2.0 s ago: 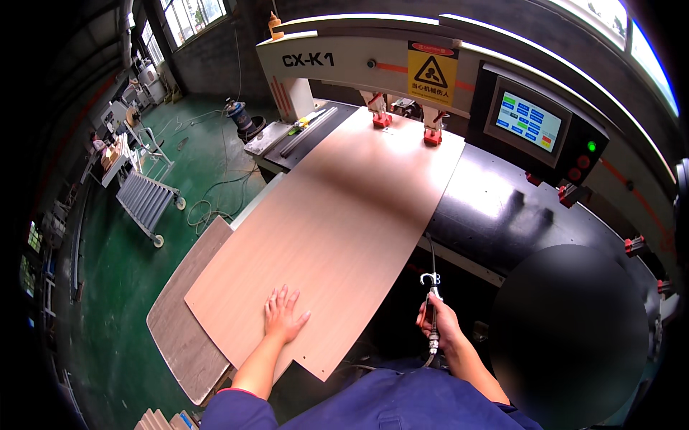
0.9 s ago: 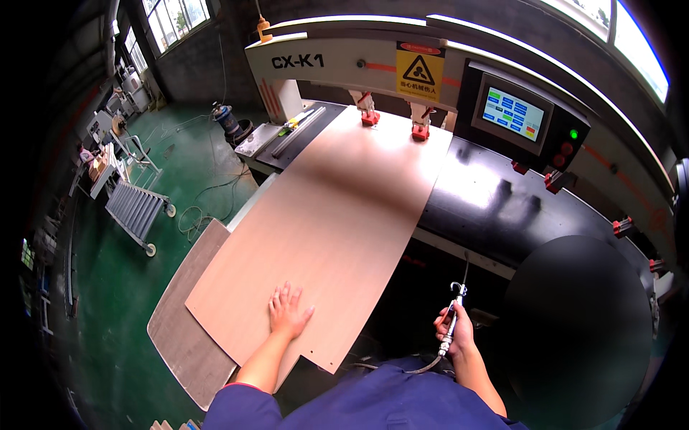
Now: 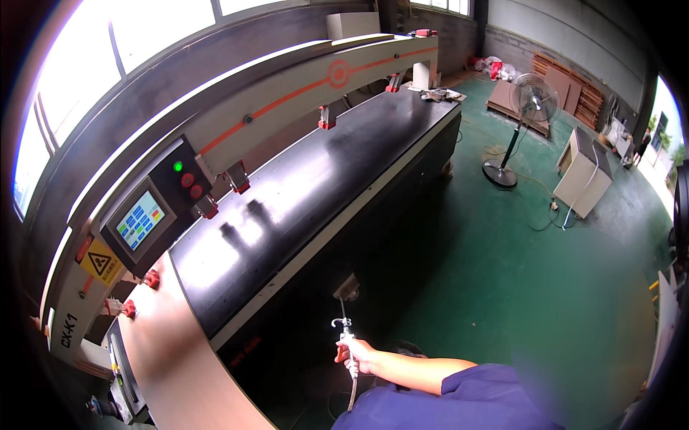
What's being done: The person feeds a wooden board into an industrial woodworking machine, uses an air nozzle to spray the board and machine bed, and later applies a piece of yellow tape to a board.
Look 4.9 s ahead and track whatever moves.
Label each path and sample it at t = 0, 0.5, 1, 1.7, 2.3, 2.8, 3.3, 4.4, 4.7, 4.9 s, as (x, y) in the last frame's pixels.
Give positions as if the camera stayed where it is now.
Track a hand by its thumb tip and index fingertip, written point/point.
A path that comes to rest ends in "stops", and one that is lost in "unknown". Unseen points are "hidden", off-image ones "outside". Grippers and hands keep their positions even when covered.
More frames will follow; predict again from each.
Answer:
large notched wooden board: (183, 376) (183, 376) (183, 376) (183, 376) (183, 376) (183, 376) (183, 376) (183, 376) (212, 423) (213, 423)
metal air blow gun with hose: (346, 335) (417, 278) (409, 291) (369, 335) (314, 384) (303, 376) (284, 373) (278, 385) (284, 401) (290, 397)
left hand: outside (334, 429)/outside outside outside (325, 420)/(334, 410) (322, 373)/(330, 373) (319, 383)/(319, 376) outside outside outside
right hand: (338, 342)/(340, 351) (403, 300)/(403, 301) (412, 302)/(410, 297) (367, 315)/(371, 317) (321, 380)/(323, 383) (353, 396)/(360, 397) (277, 369)/(280, 377) (270, 390)/(287, 396) (281, 407)/(298, 409) (287, 403)/(304, 405)

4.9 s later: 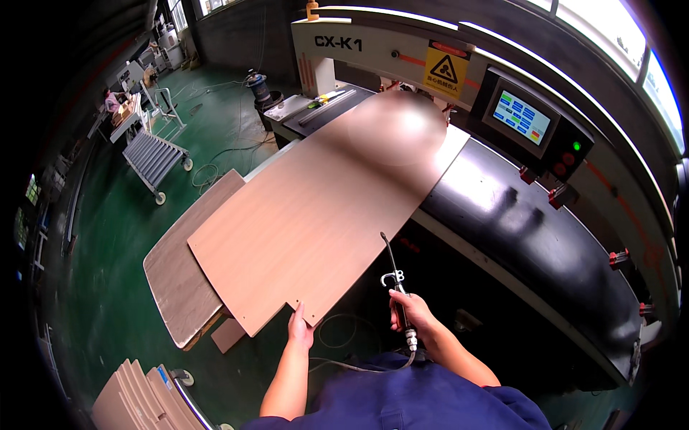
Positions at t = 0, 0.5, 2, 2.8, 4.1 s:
large notched wooden board: (326, 206) (324, 213) (308, 239) (268, 215) (268, 215)
metal air blow gun with hose: (399, 293) (430, 308) (419, 180) (403, 151) (271, 242)
left hand: (300, 303)/(306, 300) (294, 313)/(299, 312) (228, 382)/(229, 384) (307, 409)/(304, 422) (432, 429)/(432, 426)
right hand: (393, 291)/(392, 307) (426, 304)/(421, 317) (409, 179)/(405, 187) (397, 148)/(394, 155) (279, 254)/(277, 256)

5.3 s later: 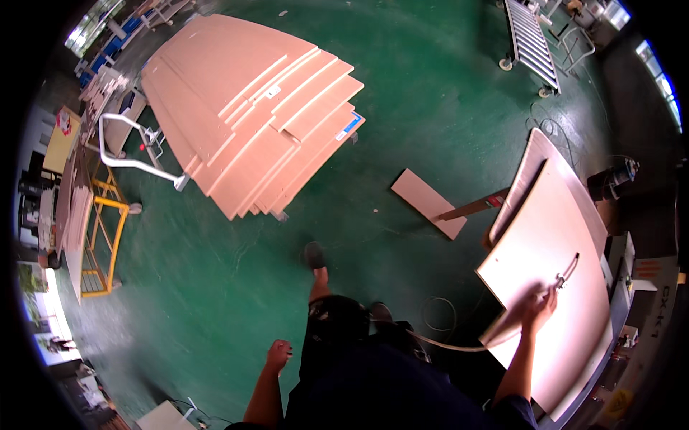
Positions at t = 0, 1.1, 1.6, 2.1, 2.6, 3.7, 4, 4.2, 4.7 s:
left hand: (288, 342)/(289, 344) (310, 182)/(311, 191) (377, 80)/(373, 89) (335, 40)/(331, 45) (343, 34)/(346, 35) outside/(276, 0) outside outside outside
right hand: (538, 296)/(550, 288) (540, 149)/(548, 148) (483, 89)/(484, 89) (443, 55)/(444, 59) outside outside outside outside outside

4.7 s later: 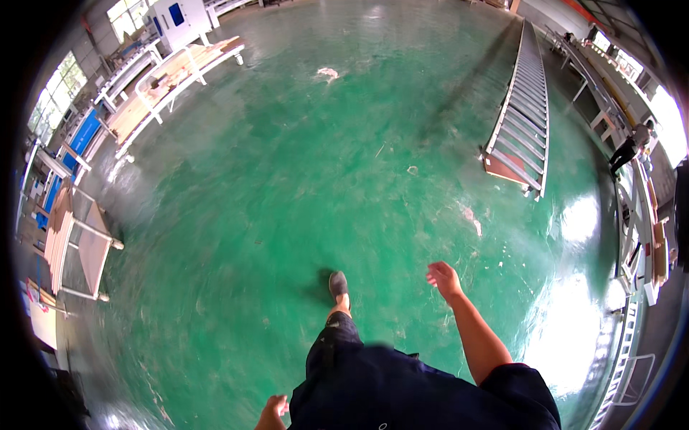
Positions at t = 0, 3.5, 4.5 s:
left hand: (290, 393)/(291, 397) (426, 3)/(425, 4) outside
right hand: (431, 272)/(427, 271) (451, 26)/(452, 28) (453, 15)/(454, 16)

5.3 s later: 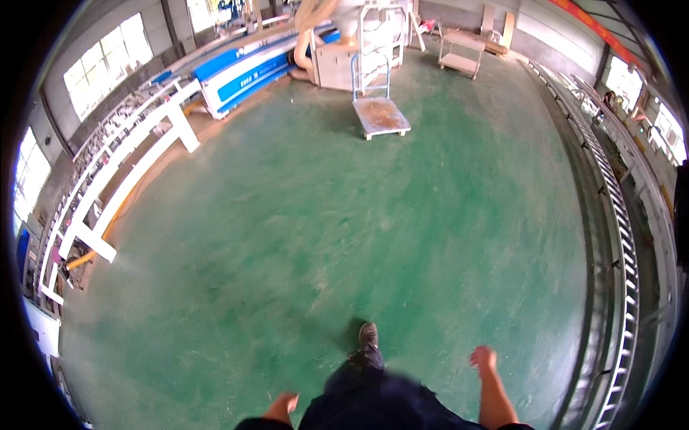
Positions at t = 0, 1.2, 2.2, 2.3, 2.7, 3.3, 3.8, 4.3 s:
left hand: (297, 396)/(296, 399) (390, 156)/(386, 160) (413, 90)/(412, 92) (418, 84)/(417, 87) (409, 71)/(407, 72) (410, 56)/(408, 57) (407, 51)/(405, 52) (413, 42)/(412, 43)
right hand: (476, 350)/(473, 352) (466, 183)/(466, 186) (462, 100)/(462, 102) (462, 103)/(464, 105) (452, 87)/(454, 89) (440, 59)/(441, 61) (431, 37)/(432, 38) (434, 42)/(435, 44)

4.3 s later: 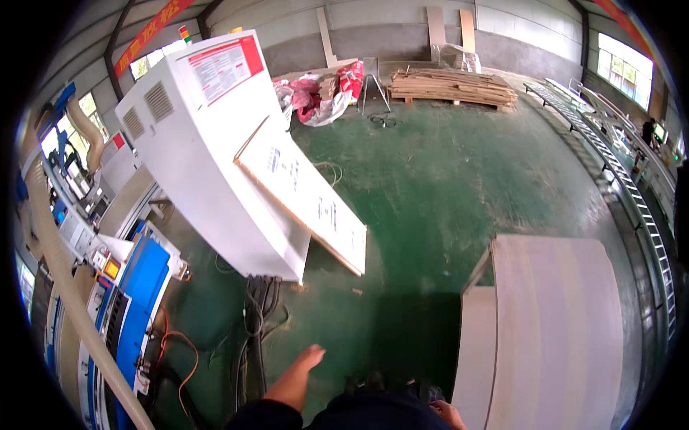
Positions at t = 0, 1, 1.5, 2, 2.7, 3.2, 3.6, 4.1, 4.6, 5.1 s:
roll of yellow tape: hidden (222, 32) (222, 32) (222, 31) (230, 13) (326, 125) (351, 121) (404, 123) (485, 125) (556, 154)
left hand: (320, 357)/(317, 359) (348, 181)/(346, 184) (265, 70)/(263, 69) (231, 24)/(226, 21) (231, 20)/(232, 12) (319, 120)/(321, 124) (350, 104)/(350, 109) (415, 119)/(413, 123) (486, 113)/(493, 124) (562, 150)/(561, 153)
right hand: (432, 406)/(433, 404) (427, 160)/(425, 165) (371, 122)/(370, 125) (342, 124)/(342, 126) (315, 125)/(316, 127) (315, 134)/(316, 136) (352, 118)/(354, 125) (401, 109)/(406, 114) (477, 112)/(482, 117) (552, 144)/(559, 144)

